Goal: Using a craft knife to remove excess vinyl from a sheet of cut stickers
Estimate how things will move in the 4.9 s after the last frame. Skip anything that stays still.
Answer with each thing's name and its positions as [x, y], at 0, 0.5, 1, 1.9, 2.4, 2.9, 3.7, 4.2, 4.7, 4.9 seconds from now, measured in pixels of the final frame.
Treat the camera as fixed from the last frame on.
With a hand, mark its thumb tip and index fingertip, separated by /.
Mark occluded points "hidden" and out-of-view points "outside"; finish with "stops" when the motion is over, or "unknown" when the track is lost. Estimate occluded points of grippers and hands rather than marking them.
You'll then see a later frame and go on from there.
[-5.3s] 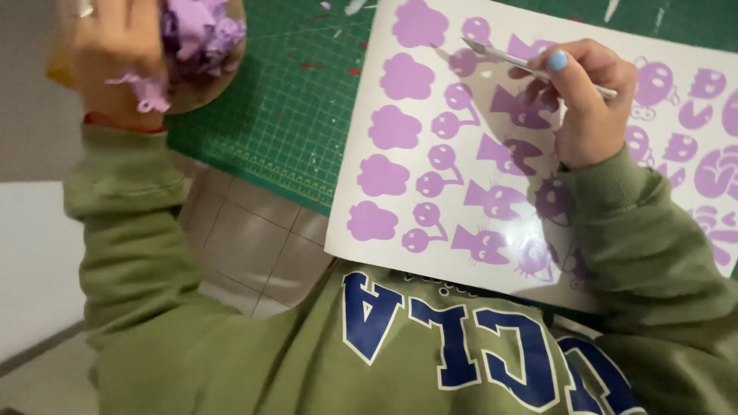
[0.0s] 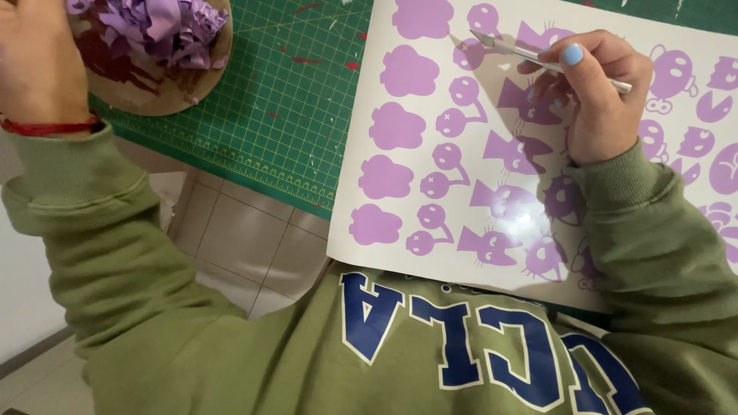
silver craft knife: [548, 61] [541, 57] [518, 64] [495, 42] [494, 38] [488, 34] [489, 37] [490, 37] [531, 28] [532, 39]
oval purple vinyl scrap: hidden hidden hidden hidden hidden [408, 20] outside outside hidden hidden
right hand: [564, 40]/[543, 59] [556, 46]/[536, 56] [523, 56]/[506, 61] [517, 11]/[493, 41] [513, 7]/[489, 38] [507, 8]/[481, 34] [507, 10]/[482, 36] [506, 11]/[481, 37] outside/[538, 30] outside/[542, 42]

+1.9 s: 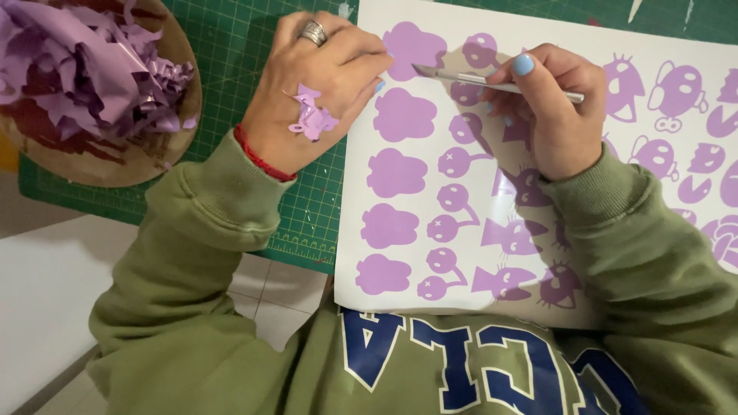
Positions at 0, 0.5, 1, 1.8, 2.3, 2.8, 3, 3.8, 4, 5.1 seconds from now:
silver craft knife: [496, 83] [495, 81] [489, 80] [490, 81] [491, 81] [535, 70] [535, 80] [529, 80] [527, 80] [514, 80]
oval purple vinyl scrap: hidden hidden [400, 65] [393, 41] [383, 25] hidden hidden hidden hidden hidden
left hand: [372, 66]/[387, 66] [366, 66]/[394, 60] [396, 61]/[396, 62] [371, 34]/[380, 40] [362, 18]/[367, 27] [52, 53]/[39, 43] [60, 84]/[71, 59] [94, 84]/[124, 44] [386, 94]/[391, 74] [398, 50]/[398, 62]
right hand: [519, 54]/[493, 80] [515, 52]/[489, 79] [509, 55]/[481, 77] [510, 56]/[482, 79] [508, 56]/[481, 79] [572, 34]/[542, 72] [581, 39]/[547, 82] [562, 42]/[531, 80] [558, 41]/[526, 78] [545, 43]/[513, 78]

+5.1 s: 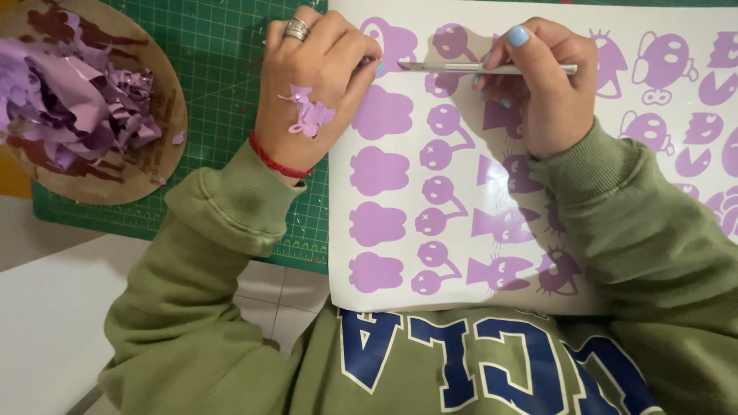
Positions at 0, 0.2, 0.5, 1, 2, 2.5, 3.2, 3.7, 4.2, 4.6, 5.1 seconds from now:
silver craft knife: [487, 68] [483, 70] [482, 71] [477, 71] [497, 59] [494, 62] [492, 59] [480, 63] [475, 59] [502, 78] [503, 87]
left hand: [369, 50]/[369, 61] [366, 48]/[373, 62] [361, 66]/[378, 74] [369, 68]/[385, 73] [372, 39]/[379, 51] [362, 50]/[404, 47] [366, 23]/[372, 31] [355, 39]/[387, 42] [363, 51]/[388, 45] [379, 65]/[373, 69] [372, 100]/[376, 113]
right hand: [511, 28]/[487, 65] [505, 30]/[482, 68] [503, 33]/[479, 71] [493, 37]/[470, 72] [526, 20]/[497, 58] [519, 22]/[493, 61] [521, 21]/[488, 59] [503, 28]/[473, 65] [504, 28]/[473, 62] [535, 24]/[513, 75] [502, 40]/[496, 80]

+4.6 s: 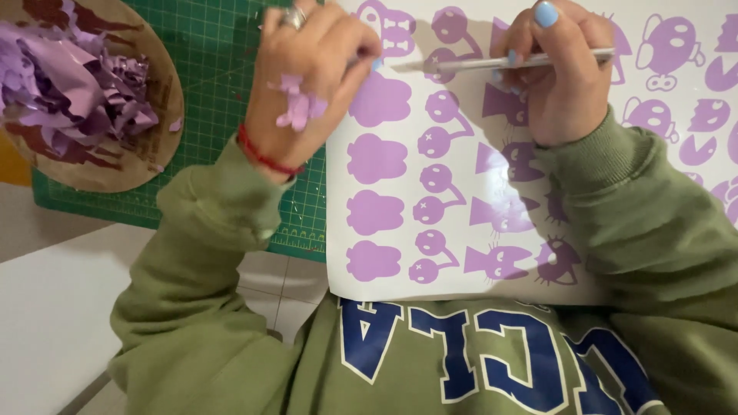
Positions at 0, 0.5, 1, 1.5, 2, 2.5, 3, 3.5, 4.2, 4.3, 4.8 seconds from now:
silver craft knife: [502, 62] [504, 72] [500, 77] [499, 75] [500, 77] [505, 70] [502, 83] [496, 87] [495, 88] [496, 87] [488, 85]
left hand: [377, 51]/[371, 55] [370, 86]/[374, 100] [386, 109]/[396, 102] [377, 110]/[397, 99] [372, 112]/[397, 99] [371, 111]/[398, 98] [369, 108]/[395, 94] [368, 110]/[396, 95] [375, 108]/[398, 98] [385, 104]/[394, 94] [373, 88]/[372, 90]
right hand: [536, 5]/[513, 59] [503, 23]/[497, 65] [494, 26]/[489, 69] [494, 25]/[490, 67] [494, 26]/[489, 71] [520, 16]/[500, 70] [490, 49]/[470, 80] [474, 58]/[473, 79] [473, 60]/[471, 83] [474, 61]/[473, 84] [473, 51]/[472, 79]

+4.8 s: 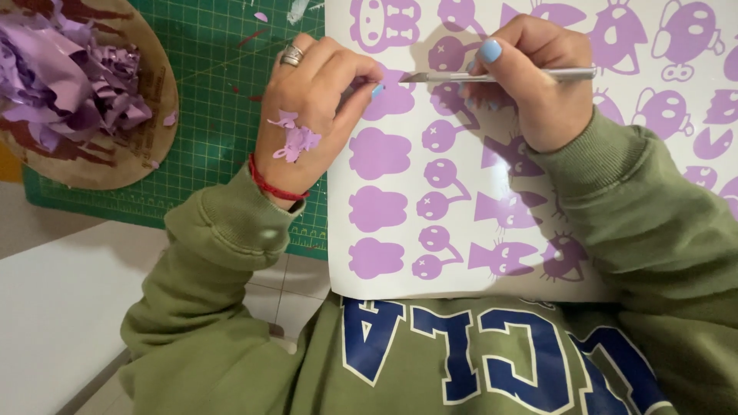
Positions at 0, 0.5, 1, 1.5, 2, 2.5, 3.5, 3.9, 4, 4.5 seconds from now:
silver craft knife: [497, 76] [488, 79] [483, 83] [489, 75] [474, 87] [468, 89] [473, 88] [465, 90] [465, 91] [474, 87]
small bunch of purple vinyl bits: hidden hidden hidden hidden hidden hidden hidden [370, 103] [368, 102] [345, 84]
left hand: [376, 78]/[375, 81] [375, 90]/[386, 87] [378, 92]/[379, 89] [347, 69]/[346, 79] [334, 91]/[368, 89] [334, 104]/[370, 108] [354, 90]/[360, 93] [360, 86]/[382, 80] [362, 84]/[378, 85] [330, 81]/[336, 78]
right hand: [481, 40]/[480, 69] [471, 43]/[467, 72] [467, 51]/[459, 74] [496, 29]/[472, 70] [458, 59]/[457, 83] [453, 65]/[448, 85] [458, 57]/[451, 83] [449, 68]/[444, 86] [450, 67]/[446, 87] [462, 55]/[457, 80]

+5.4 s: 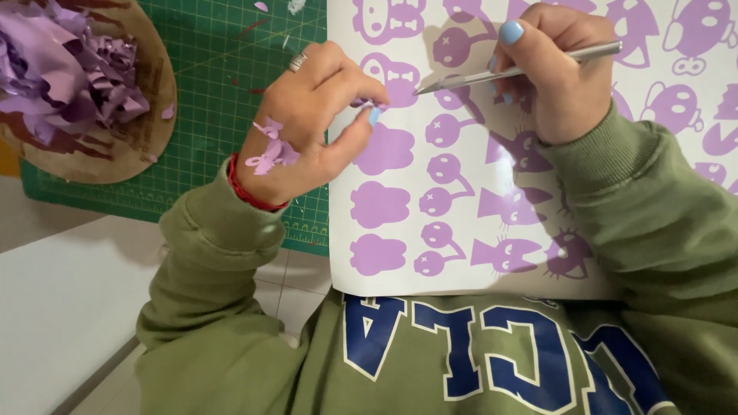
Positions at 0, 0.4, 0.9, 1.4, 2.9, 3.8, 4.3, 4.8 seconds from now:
silver craft knife: [517, 70] [512, 74] [512, 76] [507, 74] [485, 109] [467, 117] stops
small bunch of purple vinyl bits: [368, 105] hidden hidden hidden [376, 99] [373, 114] [359, 90] [347, 78]
left hand: [367, 105]/[381, 99] [353, 99]/[398, 91] [369, 122]/[405, 98] [360, 119]/[406, 98] [377, 100]/[381, 103] [381, 109]/[387, 107] [360, 94]/[370, 93] [338, 87]/[366, 85]
right hand: [504, 21]/[496, 63] [497, 28]/[493, 69] [493, 32]/[489, 72] [484, 37]/[482, 73] [464, 81]/[462, 110] [441, 103]/[438, 122] stops

